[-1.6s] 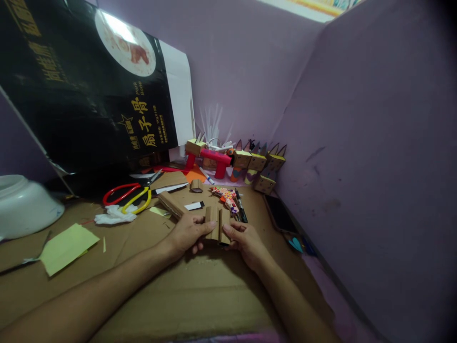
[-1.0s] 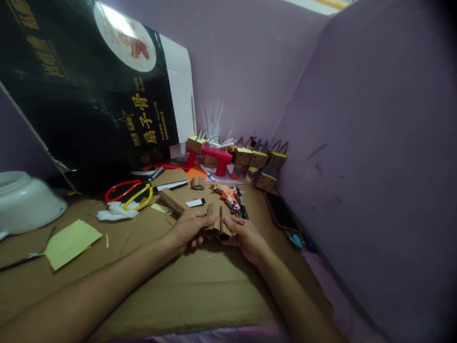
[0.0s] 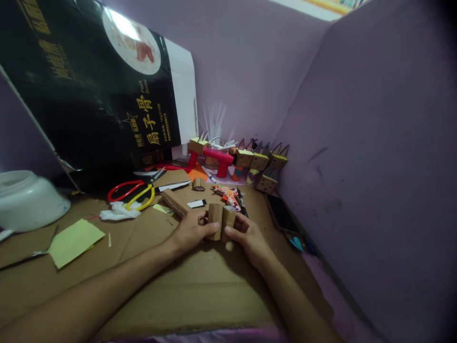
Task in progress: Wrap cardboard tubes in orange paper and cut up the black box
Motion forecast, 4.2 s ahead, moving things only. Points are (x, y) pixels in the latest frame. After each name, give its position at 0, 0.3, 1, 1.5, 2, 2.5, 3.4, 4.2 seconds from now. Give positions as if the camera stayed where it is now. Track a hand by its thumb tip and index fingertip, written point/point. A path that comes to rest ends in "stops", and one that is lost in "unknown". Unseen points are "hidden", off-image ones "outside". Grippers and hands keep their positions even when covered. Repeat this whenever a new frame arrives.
open-ended cardboard tube: (215, 221) (215, 221) (212, 220) (210, 228) (211, 222) (215, 212) (216, 219) (203, 220)
left hand: (221, 224)/(220, 220) (213, 232)/(218, 219) (210, 237)/(211, 209) (202, 244)/(210, 217) (207, 234)/(215, 218) (220, 226)/(221, 220) (223, 217)/(220, 220) (209, 218)/(200, 215)

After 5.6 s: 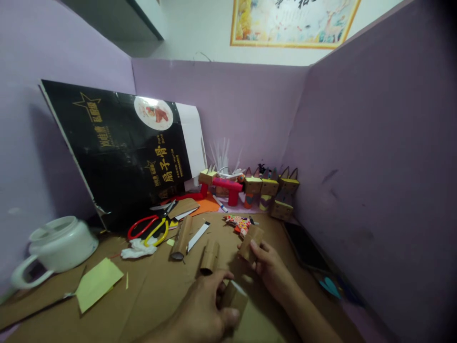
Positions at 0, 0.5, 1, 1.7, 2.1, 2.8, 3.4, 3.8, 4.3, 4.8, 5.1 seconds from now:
capped cardboard tube: (251, 244) (255, 245) (250, 246) (260, 242) (251, 256) (250, 259) (251, 259) (249, 258) (258, 240) (264, 242) (257, 254)
short capped cardboard tube: (233, 301) (234, 269) (240, 271) (244, 275) (239, 275) (240, 275) (241, 275) (238, 274) (240, 267) (240, 268) (240, 272)
left hand: (236, 322)/(238, 284) (230, 281)/(234, 261) (244, 283)/(245, 244) (248, 288)/(249, 279) (248, 288)/(248, 278) (249, 289)/(250, 278) (248, 289)/(247, 280) (247, 288)/(248, 275) (249, 274)/(248, 271) (248, 280)/(242, 262) (246, 282)/(244, 265)
right hand: (249, 240)/(246, 238) (251, 249)/(248, 238) (250, 248)/(244, 239) (255, 251)/(255, 239) (245, 269)/(244, 250) (244, 276)/(245, 257) (244, 273)/(246, 257) (242, 275)/(245, 256) (264, 236)/(252, 235) (268, 247)/(270, 229) (260, 258)/(259, 232)

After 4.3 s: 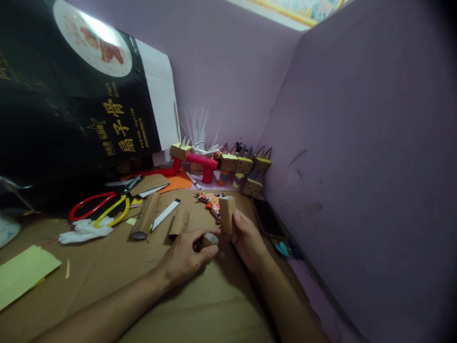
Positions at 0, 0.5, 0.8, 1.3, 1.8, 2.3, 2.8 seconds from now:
capped cardboard tube: (227, 215) (233, 217) (225, 228) (218, 235) (234, 221) (225, 227) (211, 238)
short capped cardboard tube: (207, 242) (206, 243) (206, 246) (205, 247) (194, 204) (181, 189) (179, 187)
left hand: (216, 248)/(215, 245) (214, 253)/(210, 237) (212, 255)/(212, 239) (214, 259)/(214, 241) (192, 210)/(190, 199) (176, 200)/(177, 189) (177, 239)/(186, 216)
right hand: (233, 212)/(222, 211) (237, 222)/(240, 204) (228, 233)/(229, 208) (216, 241)/(216, 221) (236, 212)/(227, 215) (224, 218)/(219, 217) (207, 234)/(205, 223)

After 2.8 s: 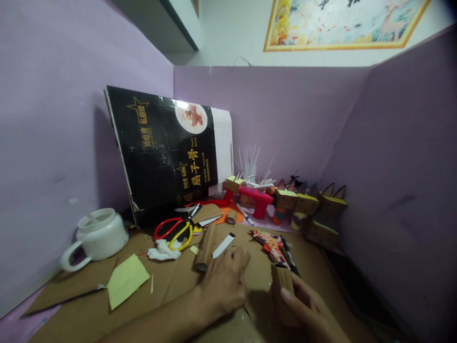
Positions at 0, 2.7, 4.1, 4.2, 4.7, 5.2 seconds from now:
open-ended cardboard tube: (241, 259) hidden (274, 287) (272, 290) stops
capped cardboard tube: (283, 294) (296, 277) (298, 295) (296, 297) stops
long cardboard tube: (206, 248) (206, 248) (206, 248) (206, 248) (207, 236) (220, 245)
utility knife blade: (224, 245) (224, 245) (224, 245) (224, 245) (224, 245) (234, 237)
right hand: (281, 288)/(272, 270) (298, 275)/(281, 266) (280, 296)/(278, 274) (276, 299)/(278, 280) (275, 293)/(279, 279) (275, 295)/(276, 279)

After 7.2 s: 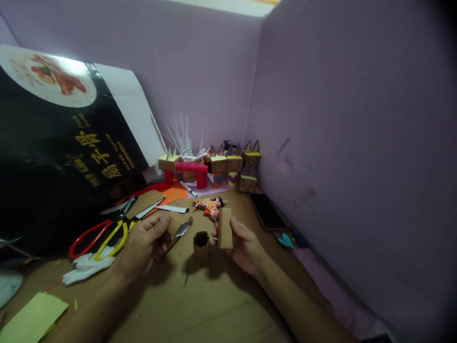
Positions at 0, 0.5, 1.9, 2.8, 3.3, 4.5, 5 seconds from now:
open-ended cardboard tube: (201, 246) (201, 246) (201, 246) (201, 246) (201, 246) (201, 246) (212, 252)
capped cardboard tube: (225, 229) (217, 262) hidden (214, 255) (204, 243) (188, 237) (184, 236)
short capped cardboard tube: (171, 227) (175, 234) (202, 259) (227, 221) (235, 217) (244, 230) (237, 240)
left hand: (172, 215)/(171, 229) (170, 234)/(176, 243) (202, 267)/(212, 244) (220, 266)/(216, 261) (207, 250)/(209, 247) (188, 243)/(186, 233) (202, 260)/(207, 238)
right hand: (229, 218)/(216, 217) (214, 289)/(207, 257) (196, 286)/(191, 254) (227, 225)/(217, 223) (230, 226)/(228, 218) (237, 241)/(240, 229) (227, 253)/(234, 235)

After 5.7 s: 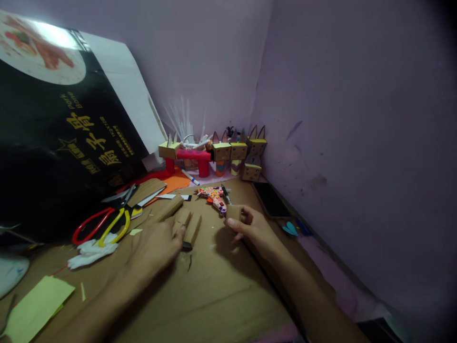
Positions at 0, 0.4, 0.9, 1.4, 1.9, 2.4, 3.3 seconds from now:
short capped cardboard tube: (233, 215) (230, 217) (242, 183) (223, 176) hidden hidden hidden
left hand: (182, 224)/(177, 227) (183, 224)/(172, 232) (178, 221)/(174, 216) (182, 232)/(184, 222) (191, 234)/(187, 219) (168, 216)/(171, 209) (153, 181)/(151, 181)
right hand: (226, 222)/(228, 214) (227, 217)/(225, 211) (239, 180)/(241, 180) (223, 175)/(223, 171) (185, 169)/(183, 171) (160, 182)/(160, 179) unknown

